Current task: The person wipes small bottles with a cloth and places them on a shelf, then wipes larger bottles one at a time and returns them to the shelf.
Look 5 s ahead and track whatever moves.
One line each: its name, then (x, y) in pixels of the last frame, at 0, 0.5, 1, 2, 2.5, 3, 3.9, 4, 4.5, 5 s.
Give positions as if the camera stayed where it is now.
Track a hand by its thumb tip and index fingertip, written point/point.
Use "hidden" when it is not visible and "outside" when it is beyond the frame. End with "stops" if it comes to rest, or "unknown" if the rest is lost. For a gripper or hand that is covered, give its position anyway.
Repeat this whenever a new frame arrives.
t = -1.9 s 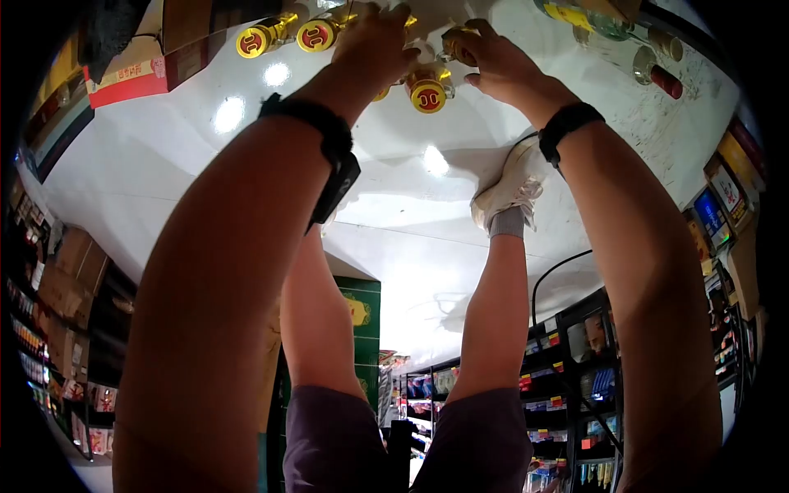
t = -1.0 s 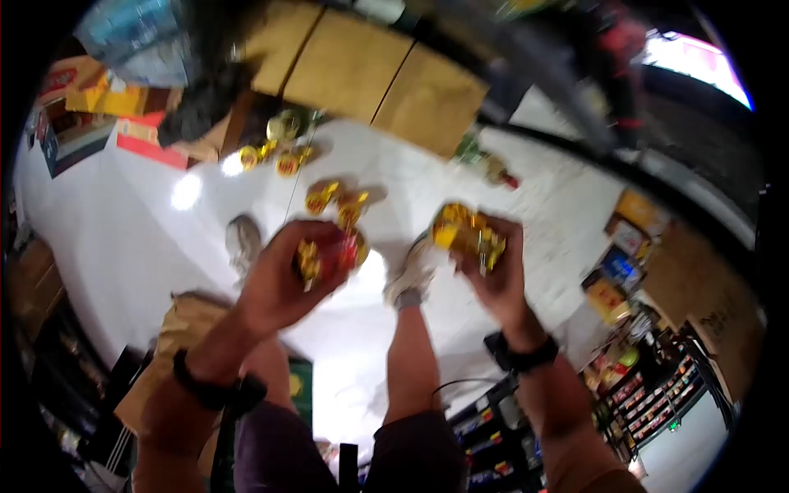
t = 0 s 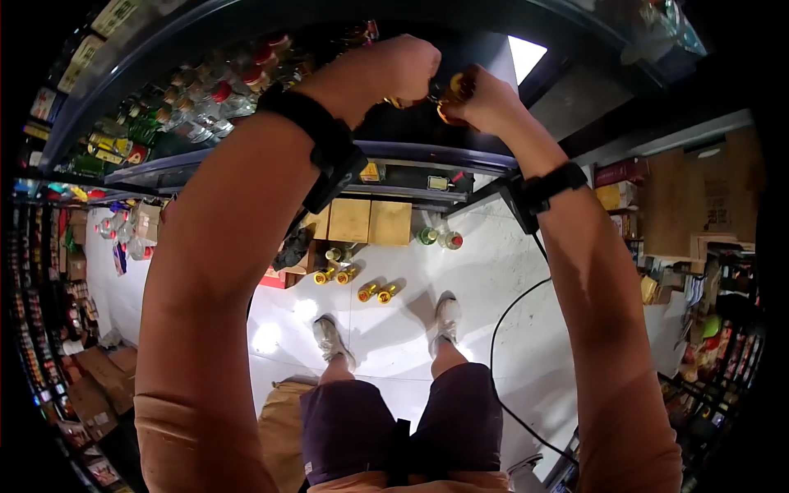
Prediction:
small amber jar with gold lid: (404, 95) (409, 73) (421, 68) (445, 59) (434, 47) hidden hidden hidden hidden hidden
small amber jar with gold lid: (456, 97) (452, 66) (460, 75) (424, 8) (400, 8) hidden hidden hidden hidden hidden
left hand: (402, 96)/(425, 69) (407, 80)/(419, 61) (404, 114)/(421, 83) (355, 334)/(353, 319) (347, 328)/(347, 313) (344, 336)/(341, 321) (369, 293)/(363, 287) (370, 292)/(365, 284) (373, 297)/(354, 290) (356, 301)/(357, 293)
right hand: (443, 103)/(466, 75) (444, 74)/(468, 43) (446, 66)/(455, 37) (421, 1)/outside (421, 53)/(418, 30) (465, 22)/(451, 9) (374, 299)/(380, 286) (377, 299)/(379, 289) (381, 300)/(391, 286) (391, 298)/(396, 290)

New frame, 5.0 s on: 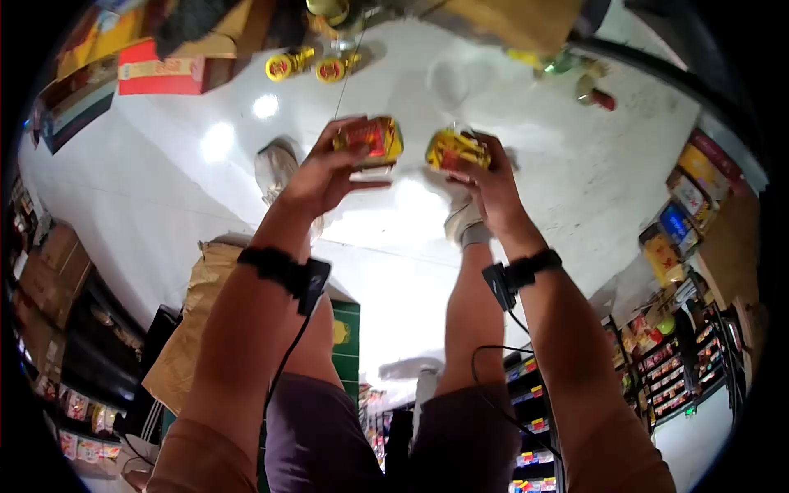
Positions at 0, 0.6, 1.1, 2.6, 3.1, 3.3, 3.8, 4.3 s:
small amber jar with gold lid: (285, 64) (285, 64) (285, 64) (285, 64) (285, 64) (285, 68) (287, 79) (112, 426)
small amber jar with gold lid: (334, 68) (334, 68) (334, 68) (334, 68) (334, 68) (330, 70) (338, 93) (673, 405)

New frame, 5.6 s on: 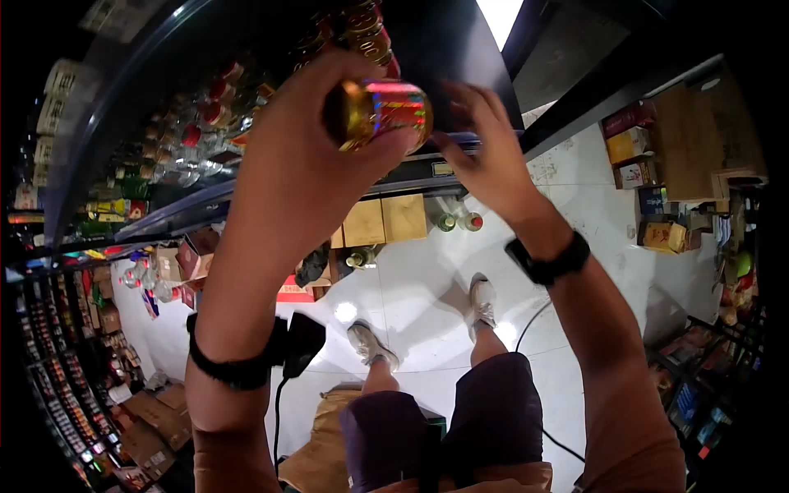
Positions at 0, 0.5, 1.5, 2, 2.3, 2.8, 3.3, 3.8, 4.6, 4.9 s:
small amber jar with gold lid: (385, 115) (456, 109) hidden hidden hidden hidden hidden (426, 109) stops
dark gray cloth: (312, 264) (312, 264) (312, 264) (312, 264) (317, 255) (326, 254) (311, 323) (296, 438) hidden hidden
tall glass liquor bottle with yellow label: (360, 258) (360, 258) (360, 258) (359, 257) (360, 257) (367, 268) (348, 308) outside hidden hidden
left hand: (403, 133)/(383, 77) (450, 120)/(456, 89) (385, 341)/(384, 337) (319, 304)/(311, 298) (316, 268)/(309, 254) (322, 267)/(315, 255) (298, 330)/(297, 313) (269, 447)/(296, 431) unknown
right hand: (439, 139)/(443, 84) (533, 247)/(536, 224) (404, 276)/(407, 269) (352, 269)/(356, 249) (343, 262)/(347, 256) (362, 253)/(361, 251) (346, 264)/(356, 281) outside unknown

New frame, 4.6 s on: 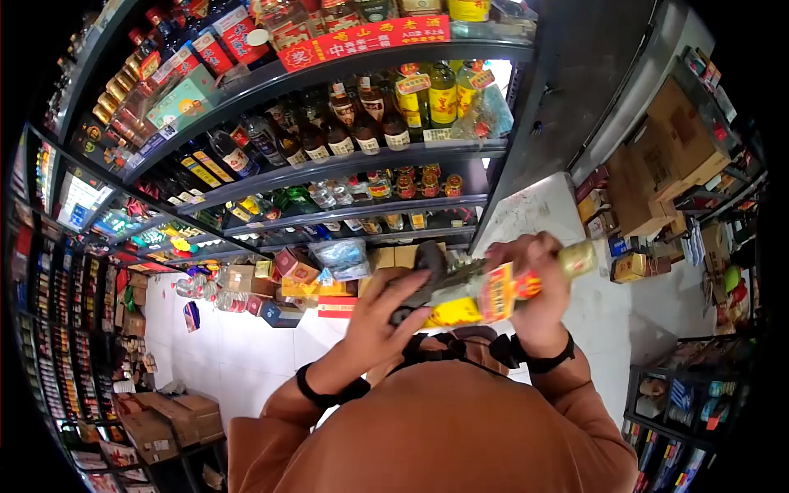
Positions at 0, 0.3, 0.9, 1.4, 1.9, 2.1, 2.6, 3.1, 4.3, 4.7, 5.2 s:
dark gray cloth: (422, 279) (488, 243) (476, 313) (406, 273) (351, 285) (352, 305) (352, 259) (529, 252) (473, 260) (399, 269) (362, 239)
tall glass liquor bottle with yellow label: (487, 291) (573, 239) (534, 269) (441, 266) (322, 311) (335, 301) (430, 297) (613, 246) (519, 230) (423, 252) (386, 305)
left hand: (424, 308)/(422, 273) (498, 269)/(503, 239) (499, 270)/(508, 249) (434, 332)/(393, 253) (367, 330)/(340, 261) (359, 351)/(341, 284) (334, 277)/(346, 246) (538, 253)/(538, 235) (535, 271)/(457, 229) (376, 221)/(353, 203) (359, 290)/(386, 230)
right hand: (534, 243)/(532, 270) (587, 199)/(587, 223) (552, 166)/(561, 191) (457, 166)/(468, 194) (354, 257)/(375, 269) (386, 246)/(406, 260) (537, 266)/(537, 281) (625, 211)/(630, 220) (539, 309)/(522, 222) (465, 306)/(453, 233) (477, 345)/(423, 311)

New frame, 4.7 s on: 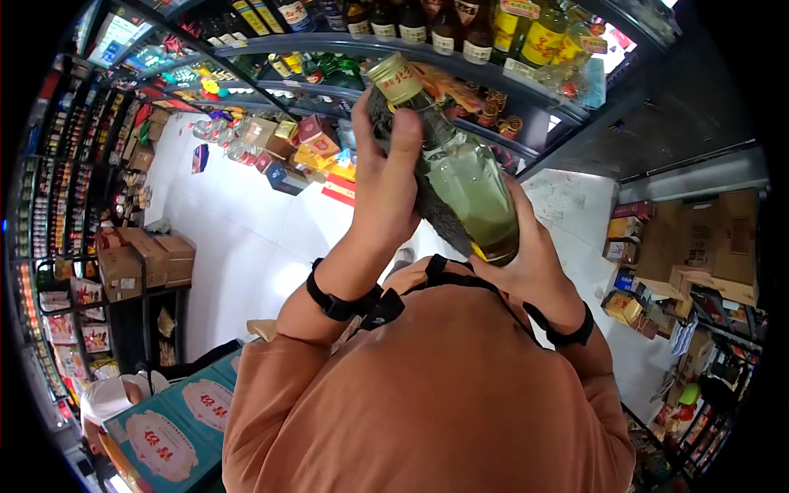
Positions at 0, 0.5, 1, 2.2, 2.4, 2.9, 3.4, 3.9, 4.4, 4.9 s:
dark gray cloth: (419, 179) (378, 127) (418, 163) (461, 151) (415, 138) (355, 193) (325, 182) (320, 188) (351, 194) (367, 264)
tall glass liquor bottle with yellow label: (456, 173) (405, 218) (450, 203) (518, 228) (490, 218) (379, 182) (315, 230) (320, 237) (354, 242) (387, 298)
crumpled clear plastic packet: (563, 81) (563, 81) (563, 81) (563, 81) (563, 81) (563, 81) (566, 80) (573, 89) (533, 148) (532, 103)
left hand: (416, 108)/(399, 82) (357, 182)/(424, 127) (447, 153)/(443, 126) (479, 146)/(457, 126) (370, 141)/(420, 115) (350, 192)/(380, 156) (272, 211)/(329, 198) (277, 228)/(321, 202) (305, 234)/(346, 204) (349, 311)/(366, 276)
right hand: (470, 255)/(497, 170) (464, 311)/(424, 238) (465, 290)/(485, 202) (539, 270)/(548, 208) (511, 275)/(514, 208) (392, 260)/(423, 171) (561, 67)/(600, 83) (580, 91)/(588, 91) (535, 150)/(541, 137) (536, 100)/(534, 99)

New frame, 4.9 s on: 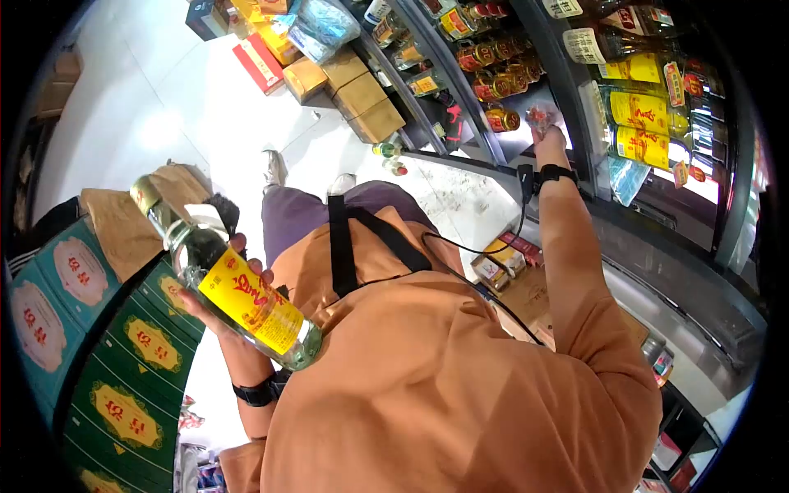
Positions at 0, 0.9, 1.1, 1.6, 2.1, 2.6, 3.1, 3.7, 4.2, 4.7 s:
dark gray cloth: (223, 213) (309, 143) (325, 146) (295, 154) (279, 181) (259, 223) (286, 200) (366, 203) (346, 203) (503, 229)
tall glass liquor bottle with yellow label: (237, 286) (290, 237) (301, 244) (278, 249) (279, 267) (274, 304) (286, 290) (328, 299) (309, 301) (517, 270)
small flat whitish box: (597, 108) (597, 108) (598, 108) (648, 145) (515, 156) (504, 141) (519, 141) (519, 141) (519, 141) hidden
light blue flat packet: (627, 177) (627, 177) (627, 177) (627, 177) (627, 177) (627, 177) (627, 177) (641, 182) (624, 168) (699, 248)
left hand: (173, 294)/(215, 232) (203, 218)/(288, 158) (222, 220)/(298, 166) (201, 229)/(276, 173) (204, 255)/(268, 199) (206, 307)/(255, 245) (217, 283)/(279, 223) (249, 276)/(343, 219) (228, 275)/(334, 233) (551, 256)/(526, 196)
right hand: (550, 120)/(545, 116) (616, 134)/(620, 126) (604, 134)/(614, 120) (632, 158)/(652, 157) (512, 152)/(506, 159) (502, 135)/(500, 136) (505, 186)/(501, 184) (657, 192)/(646, 178) (641, 186)/(632, 178) (633, 255)/(642, 223)

